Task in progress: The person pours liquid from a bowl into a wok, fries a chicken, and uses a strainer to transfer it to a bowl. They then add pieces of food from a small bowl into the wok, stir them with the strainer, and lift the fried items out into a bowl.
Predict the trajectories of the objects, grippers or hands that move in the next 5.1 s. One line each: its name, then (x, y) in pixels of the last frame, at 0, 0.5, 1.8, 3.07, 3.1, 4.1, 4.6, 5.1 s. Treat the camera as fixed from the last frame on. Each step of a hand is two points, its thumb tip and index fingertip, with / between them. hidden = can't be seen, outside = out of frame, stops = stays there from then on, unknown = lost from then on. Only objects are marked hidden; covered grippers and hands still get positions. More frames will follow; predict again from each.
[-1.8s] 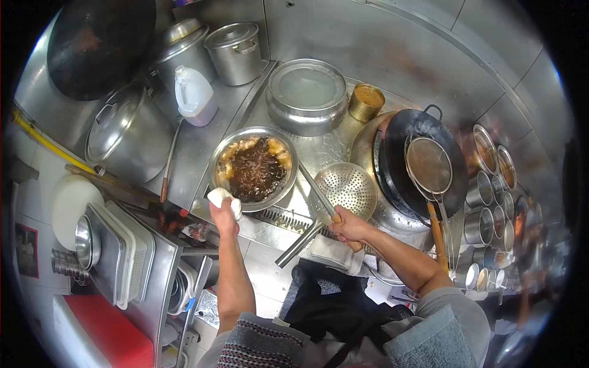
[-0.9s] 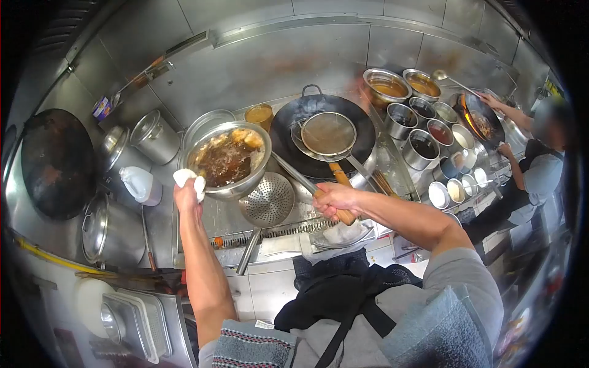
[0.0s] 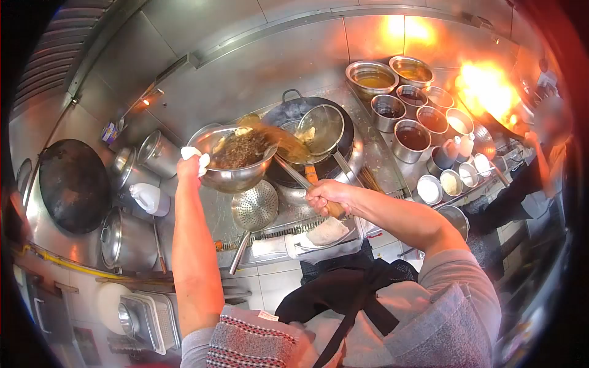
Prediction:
large steel mixing bowl: (235, 159) (232, 157) (226, 164) (227, 159) (227, 158) (237, 147) (263, 125) (277, 100)
small white cloth: (196, 157) (194, 154) (189, 155) (195, 139) (196, 138) (219, 123) (262, 87) (308, 84)
long steel ladle with wooden grip: (294, 175) (294, 173) (290, 187) (301, 217) (303, 215) (292, 147) (329, 157) (332, 155)
reddish-brown chicken: (239, 151) (238, 149) (235, 159) (240, 158) (241, 156) (245, 158) (262, 142) (303, 142)
left hand: (198, 152)/(195, 151) (194, 152)/(196, 151) (188, 150)/(190, 151) (198, 137)/(194, 136) (199, 136)/(195, 135) (217, 125)/(206, 120) (253, 98)/(244, 91) (293, 94)/(295, 86)
right hand: (305, 196)/(314, 194) (304, 193)/(313, 193) (298, 200)/(309, 199) (348, 249)/(345, 238) (352, 250)/(349, 239) (343, 167)/(329, 143) (347, 189)/(345, 176) (338, 164)/(341, 166)

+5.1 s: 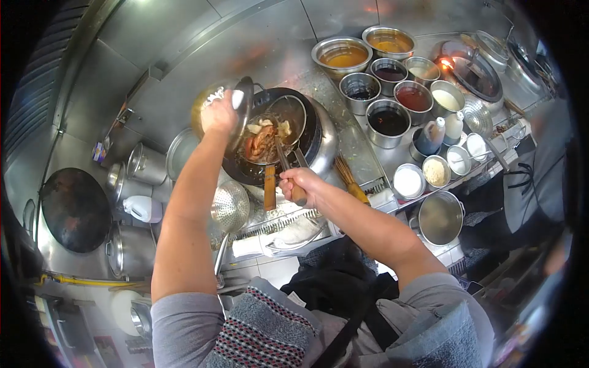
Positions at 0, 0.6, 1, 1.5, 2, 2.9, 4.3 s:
large steel mixing bowl: (221, 109) (177, 196) (186, 231) stops
small white cloth: (226, 97) (163, 222) (192, 252) (251, 239) (245, 247) (234, 250) (234, 250)
long steel ladle with wooden grip: (283, 158) (301, 142) (340, 152) (371, 174) (356, 193) stops
fine mesh strainer with metal handle: (285, 120) (285, 120) (285, 120) (285, 120) (285, 123) (290, 108) (278, 89)
wire spider skimmer with wooden handle: (267, 147) (267, 147) (267, 147) (267, 147) (267, 147) (231, 128) (233, 140)
reddish-brown chicken: (263, 142) (265, 140) (265, 140) (265, 140) (265, 140) (274, 135) (246, 163)
left hand: (226, 104)/(228, 94) (159, 218)/(157, 217) (184, 249)/(183, 251) (249, 244)/(241, 234) (251, 233)/(234, 223) (225, 201)/(222, 193) (235, 211)/(235, 205)
right hand: (280, 173)/(284, 175) (325, 177)/(319, 155) (352, 215)/(355, 197) (381, 224)/(387, 204) (318, 180)/(320, 181) (307, 182)/(307, 177) (333, 169)/(332, 156)

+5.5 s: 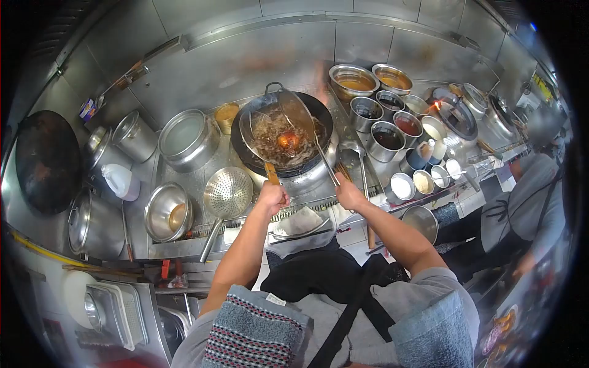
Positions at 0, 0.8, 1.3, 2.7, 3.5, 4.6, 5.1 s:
fine mesh strainer with metal handle: (297, 115) (278, 97) (270, 109) (288, 124) (286, 128) (283, 125) (322, 103)
wire spider skimmer with wooden handle: (267, 132) (264, 130) (260, 130) (238, 130) (237, 138) (226, 133) (273, 132)
reddish-brown chicken: (289, 140) (278, 137) (272, 138) (255, 125) (255, 140) (243, 137) (283, 144)
left hand: (285, 187)/(283, 185) (279, 192)/(272, 185) (277, 192)/(271, 185) (259, 204)/(252, 197) (252, 198)/(247, 193) (243, 193)/(237, 187) (274, 196)/(269, 187)
right hand: (337, 184)/(336, 174) (338, 186)/(335, 176) (330, 189)/(327, 178) (262, 125)/(263, 121) (332, 240)/(338, 230) (339, 157)/(335, 137) (348, 167)/(346, 156)

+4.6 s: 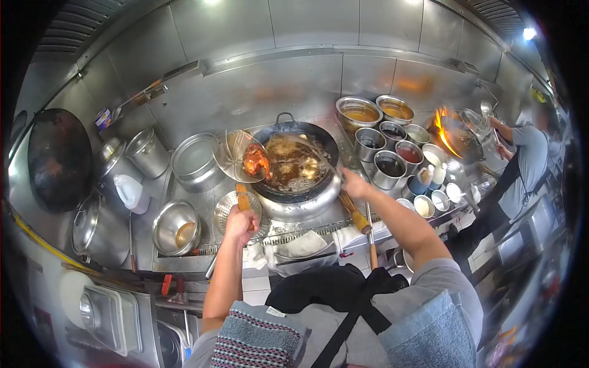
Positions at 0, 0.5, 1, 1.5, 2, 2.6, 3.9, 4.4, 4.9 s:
fine mesh strainer with metal handle: (293, 152) (329, 132) (325, 137) (318, 126) (296, 148) (315, 137) (174, 226) hidden hidden
wire spider skimmer with wooden handle: (240, 156) (283, 158) (274, 157) (250, 129) (272, 140) (284, 152) (284, 173) stops
reddish-brown chicken: (256, 161) (292, 170) (286, 167) (286, 167) (286, 167) (286, 167) hidden hidden hidden
left hand: (254, 210)/(249, 204) (282, 216)/(279, 208) (257, 209)/(253, 197) (245, 191)/(238, 180) (240, 187)/(242, 172) (262, 208)/(260, 191) (180, 265)/(192, 253) (295, 256)/(310, 251) (418, 358)/(425, 350)
right hand: (344, 182)/(340, 165) (352, 191)/(350, 181) (347, 199)/(346, 188) (343, 186)/(344, 173) (345, 194)/(337, 179) (361, 205)/(359, 190) (196, 234)/(197, 242) (463, 316)/(462, 308) outside

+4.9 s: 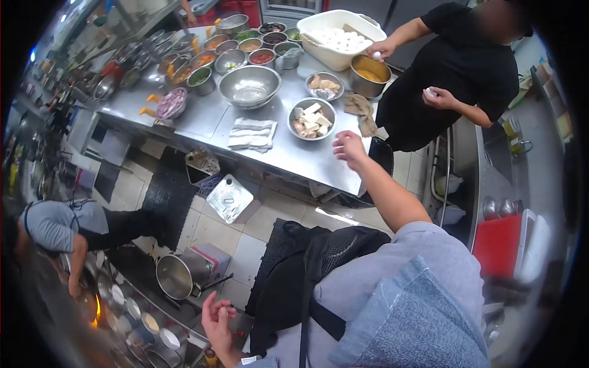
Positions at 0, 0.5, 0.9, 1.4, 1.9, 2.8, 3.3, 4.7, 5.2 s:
steel bowl of tofu and cut pieces: (312, 120) (303, 136) (218, 210) (222, 262) (280, 159) hidden hidden hidden hidden
small steel bowl of floured raw pieces: (324, 86) (324, 86) (324, 86) (324, 86) (316, 107) outside outside outside outside
long metal tongs: hidden hidden hidden hidden hidden (199, 362) (202, 303) (124, 344) outside
left hand: (222, 304)/(212, 291) (243, 223)/(241, 215) (188, 225)/(194, 223) (213, 282)/(210, 275) (267, 168)/(268, 166) outside outside outside outside
right hand: (338, 133)/(337, 133) (324, 132)/(321, 134) (221, 184)/(223, 187) (288, 107)/(293, 98) (329, 125)/(332, 120) outside (206, 300)/(192, 299) (149, 350)/(139, 345) outside

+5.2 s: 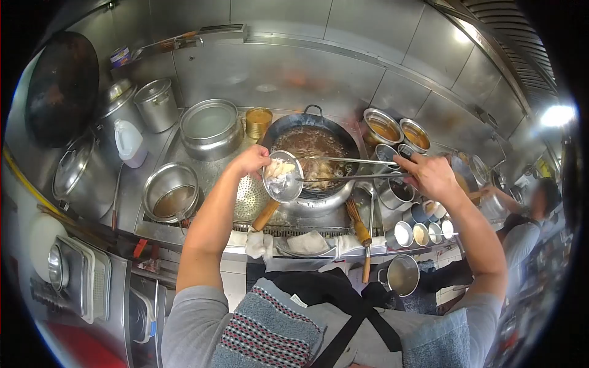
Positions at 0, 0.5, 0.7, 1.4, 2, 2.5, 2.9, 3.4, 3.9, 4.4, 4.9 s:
small steel bowl of floured raw pieces: (283, 176) (278, 163) (284, 151) (284, 148) (282, 141) (281, 137) (287, 135) (279, 135) (287, 137) (285, 135) (276, 142)
long metal tongs: (348, 168) (353, 138) (354, 139) (349, 141) (334, 135) (338, 133) (326, 133) (361, 128) (345, 128) (337, 128) (350, 140)
left hand: (270, 160)/(263, 161) (262, 161)/(261, 163) (268, 151)/(264, 154) (271, 154)/(268, 158) (269, 144)/(266, 146) (268, 142)/(267, 144) (274, 138)/(273, 140) (268, 139)/(266, 141) (277, 139)/(276, 140) (270, 135)/(267, 137) (262, 144)/(260, 145)
right hand: (408, 178)/(399, 155) (382, 145)/(380, 139) (378, 145)/(378, 133) (377, 147)/(376, 137) (370, 136)/(365, 128) (367, 143)/(366, 135) (361, 137)/(356, 129) (390, 143)/(391, 134) (382, 135)/(378, 127) (377, 140)/(373, 123) (381, 154)/(383, 146)

